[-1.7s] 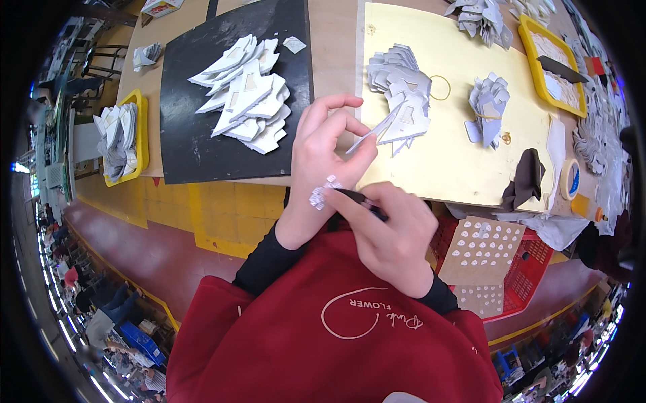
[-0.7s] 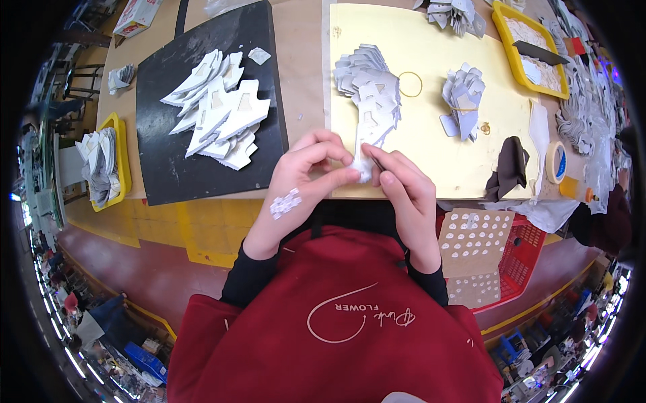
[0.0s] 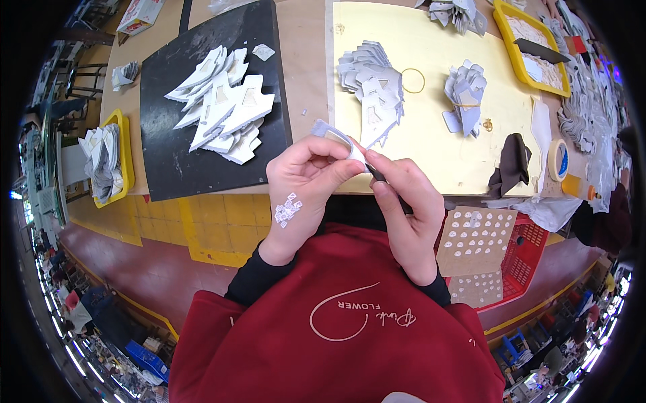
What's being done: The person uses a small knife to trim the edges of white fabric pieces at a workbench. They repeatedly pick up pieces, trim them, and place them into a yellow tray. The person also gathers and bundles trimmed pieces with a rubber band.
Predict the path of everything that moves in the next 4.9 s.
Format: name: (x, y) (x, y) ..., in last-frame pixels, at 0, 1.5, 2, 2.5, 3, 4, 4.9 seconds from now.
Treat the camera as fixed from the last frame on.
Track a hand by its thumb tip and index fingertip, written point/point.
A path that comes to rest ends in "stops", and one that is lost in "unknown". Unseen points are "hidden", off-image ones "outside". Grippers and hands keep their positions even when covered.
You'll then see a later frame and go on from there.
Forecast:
black thread snips: (380, 176) hidden hidden (422, 172) (371, 171) (377, 169) (383, 163)
white fabric piece: (343, 144) (348, 124) (273, 100) (244, 107) stops
white fabric piece: (376, 116) (376, 116) (376, 116) (376, 114) (353, 159) (352, 154) (354, 151)
left hand: (355, 166)/(347, 156) (333, 138)/(318, 140) (263, 121)/(252, 119) (375, 138)/(355, 122) (358, 168)/(351, 166) (356, 163)/(348, 153) (361, 162)/(354, 156)
right hand: (376, 184)/(369, 152) (353, 192)/(341, 172) (336, 208)/(317, 163) (414, 188)/(415, 153) (375, 178)/(361, 149) (377, 176)/(368, 148) (384, 179)/(376, 142)

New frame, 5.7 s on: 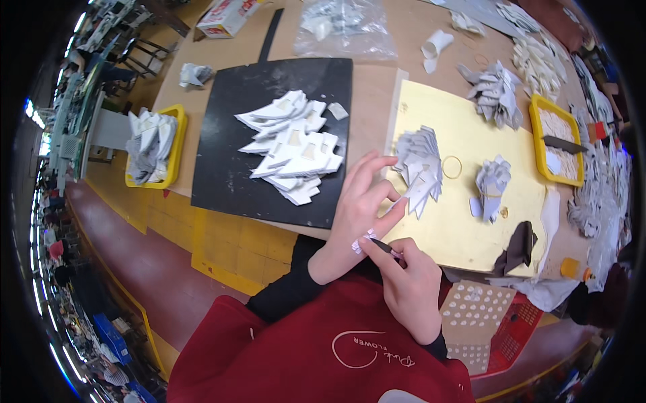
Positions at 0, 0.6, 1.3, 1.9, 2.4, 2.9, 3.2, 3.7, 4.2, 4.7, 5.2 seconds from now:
black thread snips: (388, 250) (428, 257) (420, 243) (410, 235) (412, 237) (414, 236) (421, 247) (411, 248) (425, 249) (437, 250) (435, 252)
white fabric piece: (400, 199) (315, 151) (315, 151) (315, 151) (315, 151) (315, 151) (315, 151) (315, 151) (315, 151) hidden hidden
white fabric piece: (422, 183) (422, 183) (401, 225) (392, 219) (395, 222) (396, 222) (390, 215) (398, 225) (385, 184) (319, 159) (319, 159)
white fabric piece: hidden hidden (423, 176) (423, 176) (423, 176) (423, 176) (423, 176) (423, 176) (423, 176) (423, 176) (408, 235)
left hand: (397, 200)/(388, 200) (337, 168)/(323, 145) (397, 233)/(396, 228) (395, 227)/(386, 223) (397, 229)/(387, 226) (395, 228)/(388, 225) (392, 223)/(384, 220) (396, 225)/(388, 223) (365, 191)/(356, 188) (410, 192)/(393, 167) (399, 236)/(397, 223)
right hand: (389, 264)/(368, 238) (416, 262)/(421, 234) (403, 248)/(408, 218) (404, 242)/(408, 214) (404, 243)/(407, 218) (406, 240)/(408, 217) (421, 245)/(415, 220) (413, 239)/(405, 218) (377, 275)/(362, 248) (422, 254)/(430, 225) (415, 245)/(434, 214)

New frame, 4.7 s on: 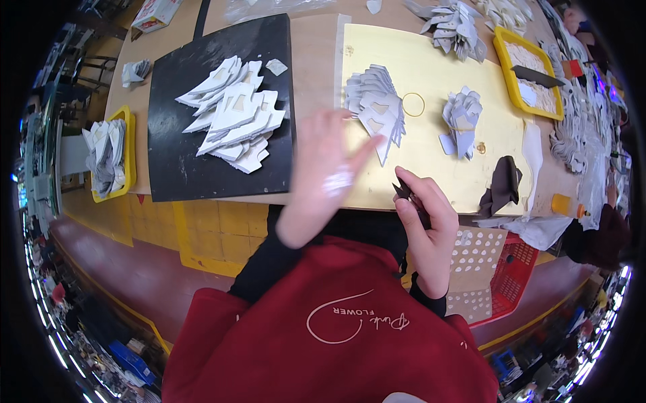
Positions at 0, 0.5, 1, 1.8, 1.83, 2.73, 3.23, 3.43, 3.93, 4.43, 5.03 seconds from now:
black thread snips: (410, 197) (409, 200) (401, 189) (394, 200) (391, 199) (373, 189) (354, 200) (346, 204) (417, 138) (406, 182) (415, 190)
white fabric piece: (380, 120) (374, 186) (382, 181) (361, 184) (361, 184) (350, 182) (350, 147) (362, 134) (218, 113) stops
white fabric piece: hidden (380, 122) (380, 122) (380, 122) (380, 122) (380, 122) (380, 122) (380, 122) (380, 122) (368, 144) (383, 165)
left hand: (370, 140)/(346, 116) (365, 189)/(361, 175) (377, 198)/(374, 187) (358, 195)/(347, 187) (358, 195)/(346, 187) (350, 189)/(335, 185) (347, 163)/(335, 161) (341, 149)/(327, 149) (196, 118)/(183, 109) (358, 172)/(354, 140) (366, 188)/(357, 178)
right hand: (394, 205)/(397, 172) (385, 196)/(400, 159) (389, 185)/(380, 192) (372, 207)/(374, 177) (372, 206)/(375, 175) (369, 196)/(362, 176) (368, 213)/(365, 191) (346, 220)/(330, 200) (399, 141)/(416, 110) (390, 178)/(395, 153) (391, 175)/(396, 154)

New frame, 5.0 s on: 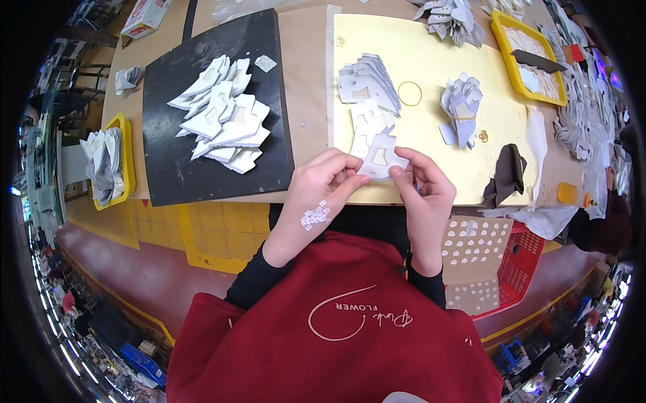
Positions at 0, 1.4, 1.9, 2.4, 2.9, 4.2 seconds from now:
black thread snips: (416, 183) (374, 183) (343, 211) (407, 182) (393, 192) (379, 202)
white fabric piece: (382, 158) (352, 180) (357, 150) (221, 112) stops
white fabric piece: (367, 123) (367, 123) (367, 123) (367, 123) (364, 152) (344, 169)
left hand: (366, 182)/(356, 172) (355, 182)/(340, 186) (346, 159)/(335, 159) (228, 131)/(210, 127) (358, 184)/(348, 177) (353, 183)/(345, 175)
right hand: (391, 168)/(396, 147) (376, 191)/(365, 169) (344, 230)/(325, 206) (395, 185)/(394, 154) (383, 195)/(379, 162) (378, 188)/(364, 167)

